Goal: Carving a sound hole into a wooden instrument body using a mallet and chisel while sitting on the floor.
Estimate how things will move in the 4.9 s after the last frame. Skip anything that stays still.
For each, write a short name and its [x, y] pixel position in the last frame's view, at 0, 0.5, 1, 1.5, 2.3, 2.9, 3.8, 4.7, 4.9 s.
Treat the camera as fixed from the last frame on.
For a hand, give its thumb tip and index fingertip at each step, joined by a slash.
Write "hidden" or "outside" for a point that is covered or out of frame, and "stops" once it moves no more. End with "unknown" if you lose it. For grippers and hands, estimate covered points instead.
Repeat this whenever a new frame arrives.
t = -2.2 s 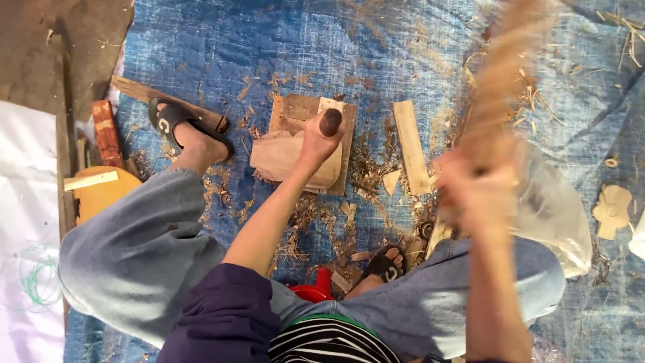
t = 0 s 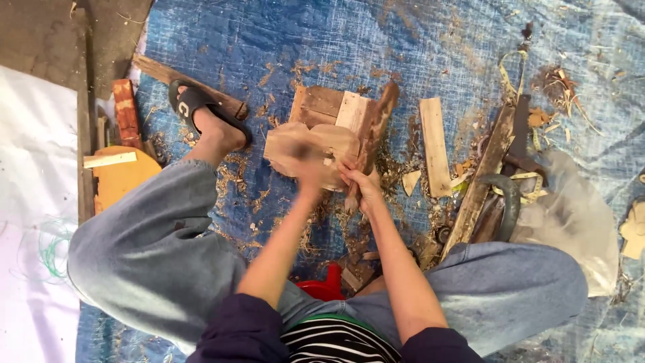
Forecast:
guitar-shaped wooden body with hole: [312, 154] [313, 160] [336, 168] [351, 161] [350, 152] [345, 160] [345, 166] [353, 169] [354, 171]
chisel with dark wooden handle: [306, 158] [261, 164] [278, 161] [316, 154] [349, 165] [327, 156] [290, 155] [291, 161] [294, 164]
rough wooden club mallet: [373, 141] [400, 172] [415, 196] stops
left hand: [305, 143]/[309, 145] [270, 141]/[261, 141] [290, 149]/[288, 145] [327, 148]/[319, 147] [361, 167]/[351, 160] [341, 155]/[335, 159] [305, 144]/[294, 148] [310, 151]/[298, 150] [312, 151]/[302, 155]
right hand: [345, 175]/[359, 158] [378, 189]/[392, 180] [378, 167]/[378, 166] [380, 166]/[385, 159] [371, 169]/[375, 169] [374, 165]/[376, 162] [371, 161]/[376, 162] [394, 153]/[387, 162] [398, 153]/[390, 166]

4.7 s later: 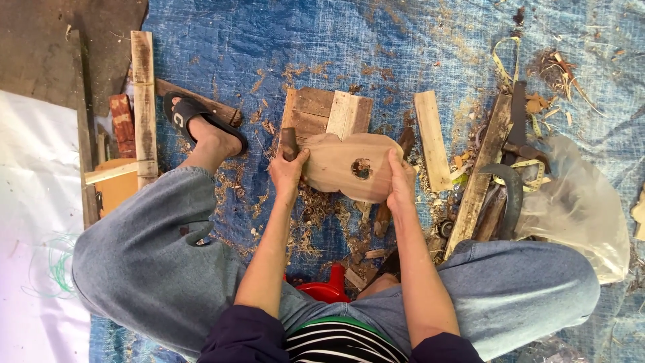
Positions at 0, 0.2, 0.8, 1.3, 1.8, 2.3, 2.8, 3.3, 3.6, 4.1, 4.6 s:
guitar-shaped wooden body with hole: [350, 166] [352, 169] [346, 157] [348, 153] [345, 151] [352, 159] [351, 159] [350, 161] [348, 164] [341, 150] [352, 151]
chisel with dark wooden handle: [289, 163] [292, 165] [287, 170] [288, 173] [284, 169] [286, 167] [287, 168] [285, 168] [284, 166] [349, 163] [328, 163]
left hand: [307, 151]/[295, 151] [309, 152]/[300, 156] [300, 150]/[294, 159] [300, 150]/[296, 159] [297, 146]/[293, 157] [304, 147]/[297, 157] [304, 149]/[297, 159] [303, 151]/[297, 160] [301, 152]/[296, 160] [370, 161]/[351, 167] [345, 152]/[339, 155]

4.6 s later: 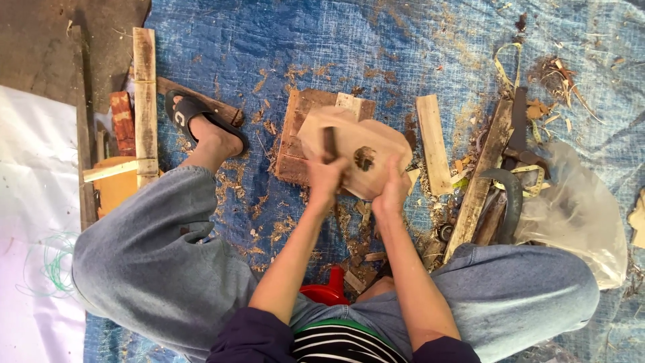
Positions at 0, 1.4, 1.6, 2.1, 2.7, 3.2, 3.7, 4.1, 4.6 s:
guitar-shaped wooden body with hole: [354, 151] [331, 148] [331, 147] [330, 149] [321, 146] [332, 148] [342, 136] [341, 117] [311, 104]
chisel with dark wooden handle: [330, 163] [280, 167] [279, 166] [276, 168] [235, 155] [236, 152] [264, 158] [268, 150] [249, 155]
left hand: [347, 152]/[340, 155] [292, 155]/[283, 148] [292, 157]/[282, 148] [287, 156]/[277, 149] [226, 125]/[231, 136] [239, 127]/[237, 138] [286, 138]/[276, 132] [286, 132]/[277, 125] [260, 131]/[251, 131]
right hand: [395, 154]/[387, 158] [360, 167]/[377, 148] [360, 168]/[378, 149] [363, 168]/[376, 151] [384, 174]/[391, 176] [371, 153]/[371, 156] [400, 150]/[401, 144] [456, 135]/[447, 131] [411, 180]/[421, 179]

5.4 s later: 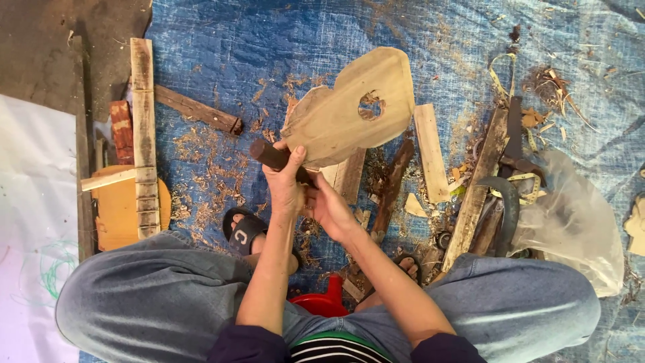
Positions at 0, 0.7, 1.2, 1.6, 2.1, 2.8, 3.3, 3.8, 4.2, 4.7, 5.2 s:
guitar-shaped wooden body with hole: [350, 107] [314, 141] [321, 137] [318, 137] [315, 139] [320, 141] [317, 138] [317, 142] [320, 138] [316, 135] [301, 132]
chisel with dark wooden handle: [290, 168] [395, 184] [387, 184] [385, 186] [394, 189] [399, 204] [387, 202] [401, 199] [370, 193] [365, 193] [364, 212]
left hand: [303, 147]/[291, 141] [246, 136]/[249, 133] [286, 139]/[290, 134] [277, 141]/[283, 134] [273, 140]/[279, 132] [284, 142]/[286, 137] [278, 142]/[276, 142] [280, 134]/[275, 133] [279, 143]/[280, 140] [278, 146]/[279, 143] [259, 142]/[261, 145]
right hand: [319, 172]/[303, 173] [392, 157]/[409, 138] [376, 164]/[374, 164] [373, 166]/[372, 167] [388, 162]/[380, 154] [364, 180]/[371, 196] [356, 180]/[362, 194] [363, 181]/[368, 196] [355, 175]/[358, 191] [350, 177]/[351, 193] [351, 183]/[340, 193]

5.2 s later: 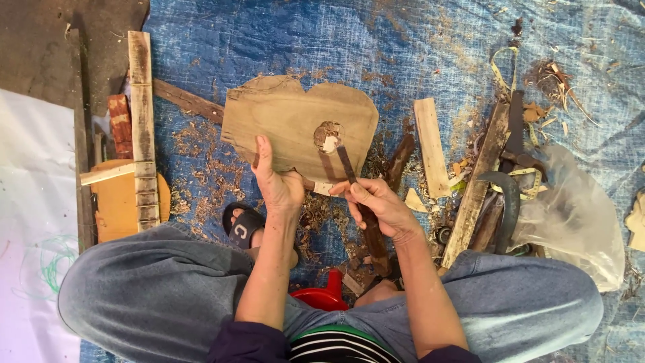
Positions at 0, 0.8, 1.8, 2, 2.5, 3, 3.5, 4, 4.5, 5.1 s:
guitar-shaped wooden body with hole: [300, 127] [307, 133] [301, 129] [304, 131] [318, 133] [309, 137] [311, 134] [308, 134] [302, 132] [306, 134]
chisel with dark wooden handle: [363, 209] [402, 203] [361, 206] [360, 206] [386, 204] [377, 212] [369, 213] [366, 211] [355, 211] [355, 211]
left hand: [258, 137]/[261, 140] [269, 133]/[262, 131] [263, 128]/[255, 134] [260, 130]/[256, 130] [272, 131]/[283, 129] [282, 134]/[272, 124] [299, 138]/[273, 124] [291, 133]/[267, 124] [276, 138]/[264, 136] [289, 141]/[270, 134]
right hand: [351, 179]/[339, 189] [362, 185]/[343, 172] [345, 186]/[332, 169] [342, 185]/[332, 161] [375, 168]/[387, 135] [358, 196]/[342, 178] [349, 201]/[335, 187] [347, 199]/[332, 182] stops

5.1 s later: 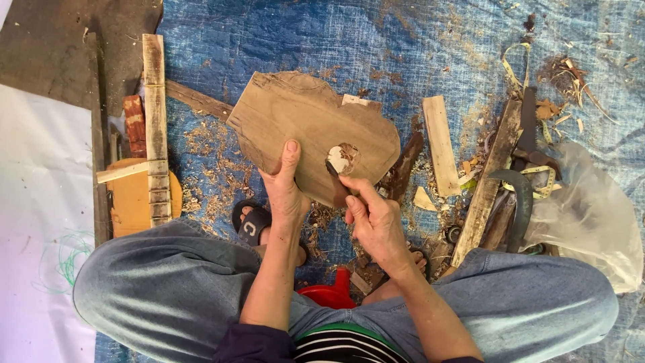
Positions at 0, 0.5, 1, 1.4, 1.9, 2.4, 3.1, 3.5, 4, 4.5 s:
guitar-shaped wooden body with hole: [312, 135] [307, 135] [309, 137] [313, 135] [309, 135] [315, 140] [313, 137] [320, 139] [323, 137] [324, 142]
chisel with dark wooden handle: [361, 212] [360, 215] [357, 211] [355, 215] [358, 213] [353, 220] [361, 214] [354, 220] [350, 220] [400, 216]
left hand: [295, 141]/[276, 135] [280, 142]/[267, 140] [285, 143]/[270, 140] [298, 144]/[276, 141] [288, 140]/[269, 135] [304, 150]/[285, 146] [293, 139]/[276, 131] [300, 146]/[287, 143] [305, 142]/[291, 137] [288, 140]/[282, 136]
right hand: [349, 197]/[339, 180] [347, 200]/[336, 183] [347, 193]/[338, 176] [347, 188]/[340, 170] [344, 193]/[335, 176] [349, 186]/[343, 169] [344, 196]/[334, 181] [347, 187]/[342, 169] [348, 185]/[343, 167] [412, 175]/[390, 194]

